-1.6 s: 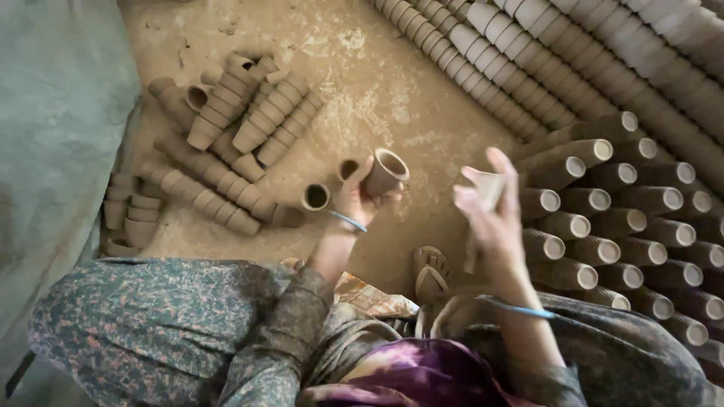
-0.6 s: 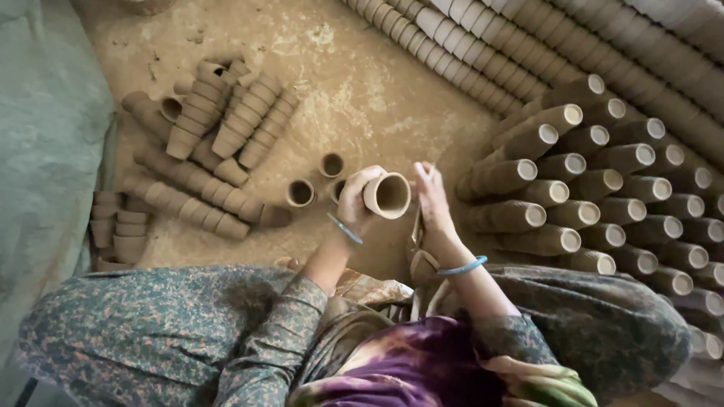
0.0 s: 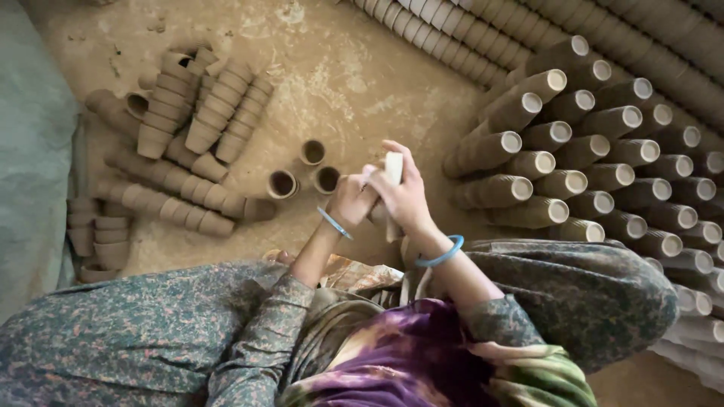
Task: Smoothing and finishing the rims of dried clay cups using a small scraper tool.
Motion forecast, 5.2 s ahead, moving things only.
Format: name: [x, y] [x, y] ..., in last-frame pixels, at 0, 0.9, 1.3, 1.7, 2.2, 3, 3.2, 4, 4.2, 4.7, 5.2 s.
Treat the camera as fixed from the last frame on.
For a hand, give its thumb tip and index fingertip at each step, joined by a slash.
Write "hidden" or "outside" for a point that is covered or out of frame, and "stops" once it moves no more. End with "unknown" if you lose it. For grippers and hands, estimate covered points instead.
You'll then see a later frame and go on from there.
flat rectangular scraper: [393, 187] [396, 174] [384, 216] [428, 180] [428, 165] [536, 145] [600, 185] [525, 174] [506, 169] [459, 168] [359, 203]
dried clay cup: [377, 201] [378, 204] [388, 184] [337, 147] [373, 167] [422, 187] [417, 185] [427, 189] stops
dried clay cup: [312, 153] [312, 153] [312, 153] [312, 153] [312, 153] [312, 153] [312, 153] [312, 153] [292, 157] [295, 155] [332, 200]
left hand: [381, 184]/[387, 185] [372, 175]/[380, 176] [369, 161]/[373, 166] [324, 129]/[339, 128] [350, 140]/[375, 154] [421, 179]/[409, 179] [423, 187]/[415, 170] [326, 143]/[325, 144] [313, 155]/[312, 155] [303, 133]/[327, 132] [362, 179]/[377, 178]
right hand: [367, 170]/[382, 142] [377, 153]/[375, 141] [416, 155]/[380, 157] [450, 131]/[425, 121] [409, 165]/[440, 121] [547, 119]/[567, 90] [671, 161]/[674, 114] [564, 146]/[566, 106] [525, 137]/[536, 94] [464, 130]/[473, 99] [336, 218]/[343, 158]

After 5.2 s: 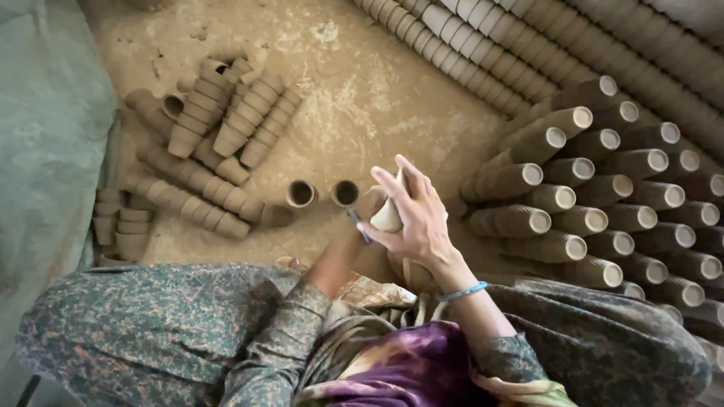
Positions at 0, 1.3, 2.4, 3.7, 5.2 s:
flat rectangular scraper: [389, 213] [405, 198] [415, 205] [412, 171] [430, 192]
dried clay cup: [373, 206] [399, 212] [399, 209] [392, 220] [366, 202]
left hand: [388, 191]/[403, 192] [395, 197]/[404, 198] [376, 182]/[391, 185] [386, 186]/[398, 195] [365, 176]/[373, 145]
right hand: [364, 224]/[381, 167] [381, 190]/[405, 154] [424, 165]/[413, 159] [388, 163]/[420, 131] [450, 147]/[435, 141]

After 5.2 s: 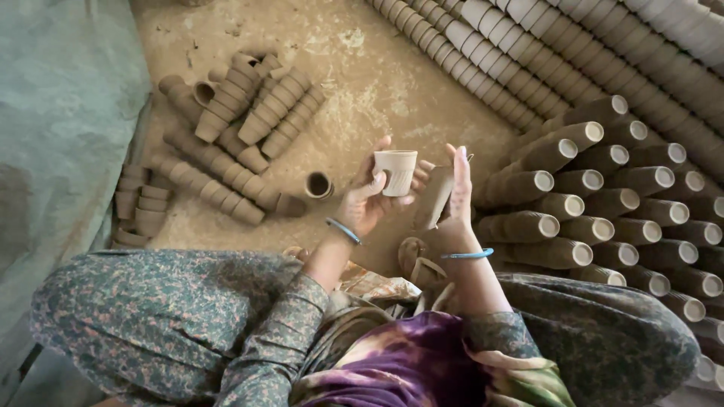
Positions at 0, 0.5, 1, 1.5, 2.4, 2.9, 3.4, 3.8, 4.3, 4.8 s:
flat rectangular scraper: [439, 196] [406, 190] [405, 177] [410, 168] [358, 185] [342, 190] [342, 189] [349, 188] [345, 192] [391, 181]
dried clay cup: [395, 173] [400, 179] [389, 184] [386, 184] [349, 163] [338, 169] [332, 170] [339, 167] [333, 166] [362, 168]
left hand: [378, 173]/[388, 144] [397, 170]/[401, 172] [392, 170]/[391, 175] [384, 170]/[381, 174] [353, 156]/[333, 133] [339, 150]/[344, 161] [339, 150]/[340, 157] [345, 161]/[344, 162] [335, 153]/[336, 154] [340, 156]/[346, 152]
right hand: [463, 152]/[447, 146] [386, 184]/[423, 149] [394, 162]/[424, 132] [391, 157]/[424, 125] [357, 198]/[361, 156] [345, 208]/[351, 163] [348, 201]/[357, 156] [354, 191]/[366, 147] [348, 200]/[362, 154] [416, 152]/[396, 139]

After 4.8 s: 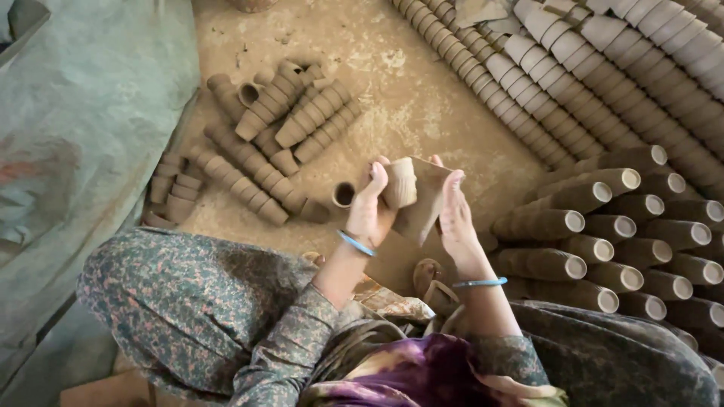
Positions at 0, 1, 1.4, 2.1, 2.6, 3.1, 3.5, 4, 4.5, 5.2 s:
flat rectangular scraper: [424, 200] [434, 196] [416, 230] [427, 228] [474, 201] [524, 201] [631, 192] [686, 209] [649, 195] [404, 217]
dried clay cup: [398, 183] [415, 190] [407, 181] [416, 188] [446, 216] [425, 189] [458, 241] [473, 243] stops
left hand: [379, 168]/[385, 165] [420, 195]/[421, 191] [420, 191]/[416, 183] [429, 200]/[423, 197] [432, 215]/[438, 207] [411, 174]/[425, 169] [462, 251]/[456, 214] [473, 252]/[482, 232] [472, 246]/[485, 234] [396, 186]/[429, 177]
right hand: [456, 176]/[435, 160] [434, 199]/[450, 175] [459, 204]/[434, 182] [473, 206]/[457, 176] [519, 189]/[489, 164] [615, 194]/[579, 155] outside/[683, 137] outside outside/[708, 142] [403, 258]/[405, 172]

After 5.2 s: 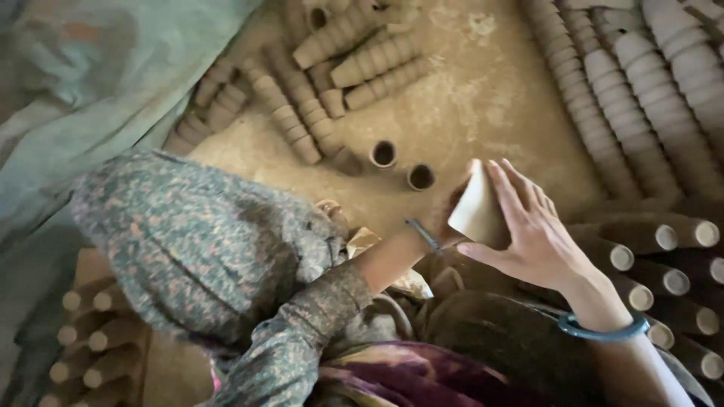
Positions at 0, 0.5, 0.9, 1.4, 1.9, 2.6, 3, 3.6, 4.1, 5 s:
flat rectangular scraper: [477, 209] [538, 211] [582, 230] [601, 243] [629, 231] [515, 268] [531, 248] [529, 270] [536, 231] [510, 242]
dried clay cup: [382, 154] [382, 154] [380, 148] [371, 141] [436, 138] [498, 252] [532, 263] [526, 241] [506, 239] [552, 241]
left hand: [467, 171]/[503, 171] [388, 167]/[380, 128] [392, 165]/[377, 139] [382, 152]/[368, 135] [418, 137]/[426, 125] [511, 281]/[537, 270] [516, 226]/[509, 239] [487, 215]/[523, 201] [501, 229]/[509, 232] [501, 195]/[514, 217]
right hand: [462, 251]/[495, 162] [510, 244]/[574, 149] [545, 263]/[624, 173] [561, 270]/[644, 187] [575, 253]/[682, 181] [477, 273]/[515, 222] [528, 211]/[539, 191] [467, 266]/[508, 219] [506, 225]/[552, 191] [521, 200]/[512, 193]

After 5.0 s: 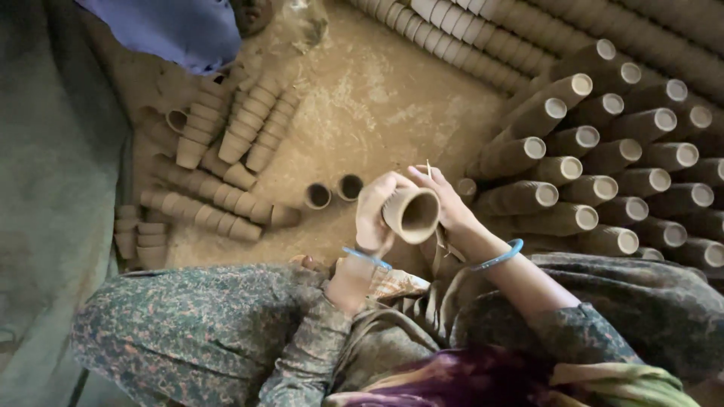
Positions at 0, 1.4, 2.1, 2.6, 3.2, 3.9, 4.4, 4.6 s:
flat rectangular scraper: [434, 209] [461, 201] [437, 225] [441, 233] [434, 199] [421, 208] [438, 203] [427, 213]
dried clay cup: [412, 214] [407, 210] [412, 222] [418, 231] [414, 205] [401, 219] [416, 229] [397, 217]
left hand: [385, 184]/[409, 194] [392, 183]/[409, 186] [420, 199]/[420, 189] [399, 196]/[418, 206] [401, 181]/[413, 178] [391, 189]/[395, 195] [402, 198]/[407, 200] [383, 187]/[388, 190]
right hand: [417, 171]/[413, 166] [461, 158]/[457, 147] [397, 233]/[407, 169] [417, 188]/[405, 185] [418, 190]/[438, 148] [408, 191]/[422, 164] [420, 178]/[426, 163] [413, 193]/[431, 161]

